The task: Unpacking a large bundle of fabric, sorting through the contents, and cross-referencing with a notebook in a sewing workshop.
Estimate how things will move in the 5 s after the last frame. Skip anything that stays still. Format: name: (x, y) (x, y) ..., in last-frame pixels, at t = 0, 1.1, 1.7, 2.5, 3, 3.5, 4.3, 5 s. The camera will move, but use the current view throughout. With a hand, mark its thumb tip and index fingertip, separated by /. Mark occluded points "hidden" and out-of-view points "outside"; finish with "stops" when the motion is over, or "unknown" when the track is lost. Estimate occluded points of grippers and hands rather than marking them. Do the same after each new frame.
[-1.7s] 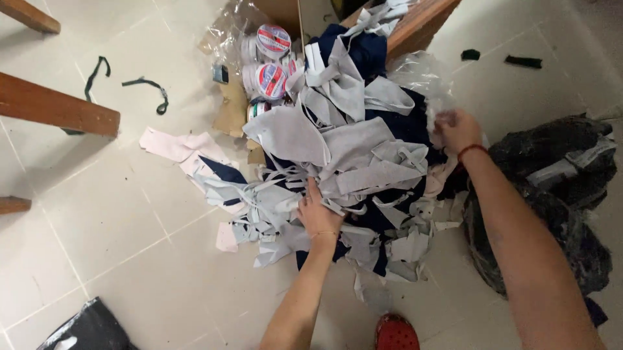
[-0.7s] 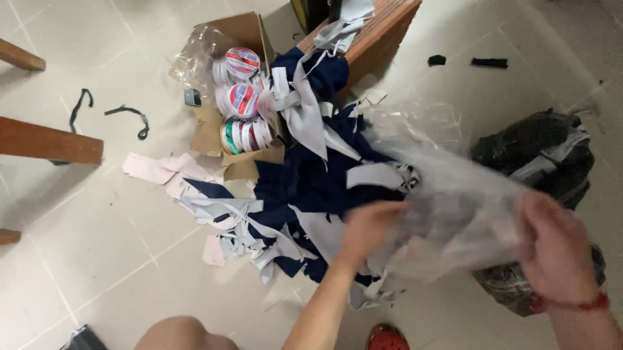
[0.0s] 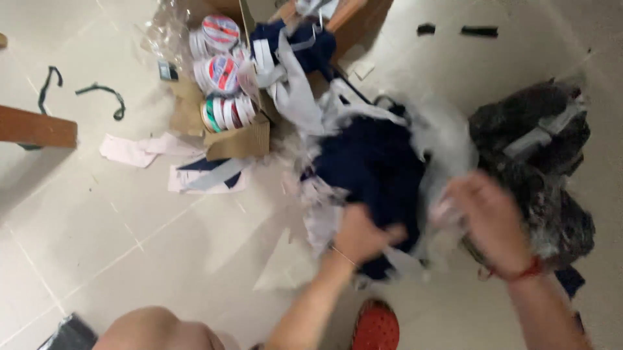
clear plastic bag: (443, 160) (485, 217) (497, 241) (424, 182) (407, 174) (384, 193) (362, 180) (410, 184)
heap of navy and grey fabric scraps: (365, 180) (429, 215) (392, 159) stops
navy and grey fabric strip: hidden hidden hidden (340, 123) (340, 123) (335, 105) (408, 119) (335, 168)
left hand: (399, 233)/(379, 222) (481, 272)/(493, 262) (301, 178)/(310, 174) (285, 181)/(313, 173) (256, 193)/(295, 143) (285, 265)/(294, 211) (225, 214)/(268, 134) (260, 306)/(273, 272)
right hand: (455, 192)/(447, 204) (555, 212)/(546, 222) outside outside (465, 132)/(460, 96) (346, 96)/(329, 87) (470, 136)/(489, 86) (398, 297)/(392, 266)

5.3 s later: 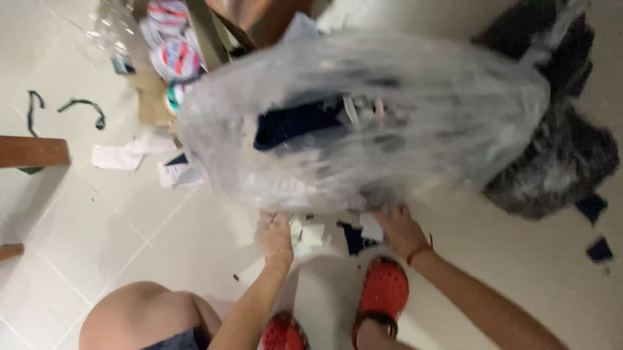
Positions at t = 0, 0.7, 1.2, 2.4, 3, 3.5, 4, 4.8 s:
clear plastic bag: (360, 122) (360, 122) (360, 122) (360, 122) (280, 100) (318, 96) (340, 108) (304, 114)
black plastic bag: (555, 126) (555, 126) (555, 126) outside (422, 181) (363, 61) (335, 108) (309, 127)
handful of cream, grey and navy scraps: (336, 233) (358, 248) (365, 134) (365, 134) hidden hidden hidden hidden
left hand: (279, 230)/(280, 220) (354, 245)/(358, 234) (315, 196)/(320, 146) outside/(614, 333) (225, 116)/(234, 79) (174, 166)/(112, 4) (284, 136)/(292, 101) (288, 171)/(304, 139)
right hand: (386, 243)/(369, 210) (359, 272)/(351, 244) (414, 225)/(403, 231) unknown

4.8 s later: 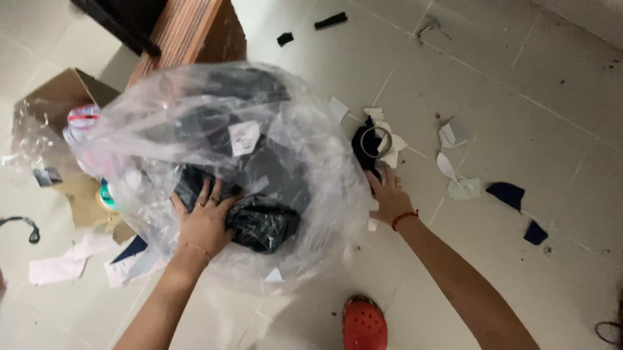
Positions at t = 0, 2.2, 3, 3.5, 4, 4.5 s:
black plastic bag: (243, 185) (206, 159) stops
cream and navy fabric scraps: (380, 146) hidden (368, 226) (365, 231) (375, 233) (369, 238)
small navy fabric pieces: (516, 207) (516, 207) (514, 200) (480, 166) (414, 197) hidden

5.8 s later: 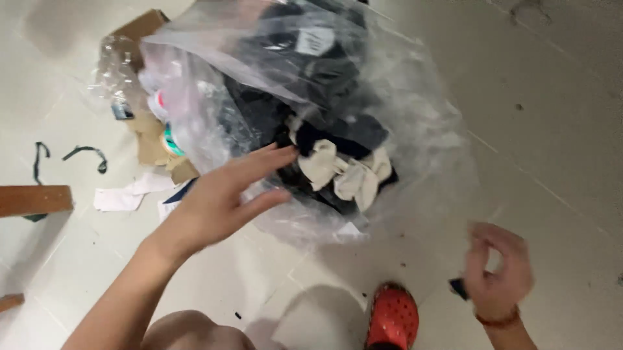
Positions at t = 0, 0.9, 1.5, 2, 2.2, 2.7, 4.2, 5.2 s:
pink, grey and navy fabric scraps: (146, 196) (173, 198) (201, 212) (253, 225) (262, 228) (292, 268) (278, 140) (278, 140)
left hand: (278, 188)/(285, 148) (240, 203)/(207, 181) (248, 236)/(253, 225) (236, 209)/(237, 188) (246, 209)/(249, 193) (287, 260)/(270, 220) (297, 152)/(277, 96) unknown
right hand: (473, 244)/(467, 231) (393, 279)/(387, 263) (361, 278)/(361, 269) (341, 307)/(331, 286) (335, 314)/(325, 296) (332, 317)/(312, 290) (321, 145)/(322, 89) unknown

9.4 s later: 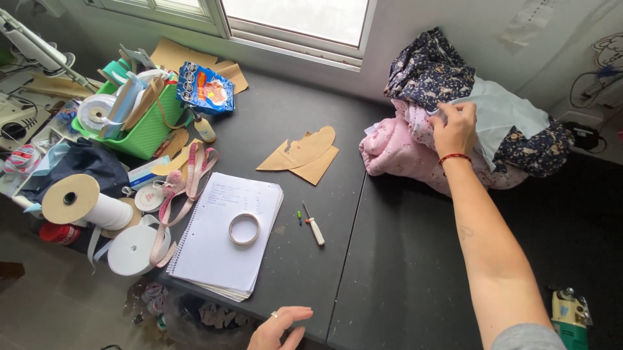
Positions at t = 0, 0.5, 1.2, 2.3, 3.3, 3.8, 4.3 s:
thin white thread: (455, 148) (477, 130) (346, 300) hidden hidden hidden hidden
left hand: (298, 329)/(311, 316) (301, 312)/(316, 300) (336, 307)/(337, 306) (311, 265)/(315, 253) (347, 272)/(352, 249) (347, 275)/(352, 252) (345, 272)/(351, 255)
right hand: (433, 119)/(438, 104) (462, 126)/(457, 135) (362, 291)/(355, 295) (403, 294)/(396, 287) (396, 278)/(408, 256) stops

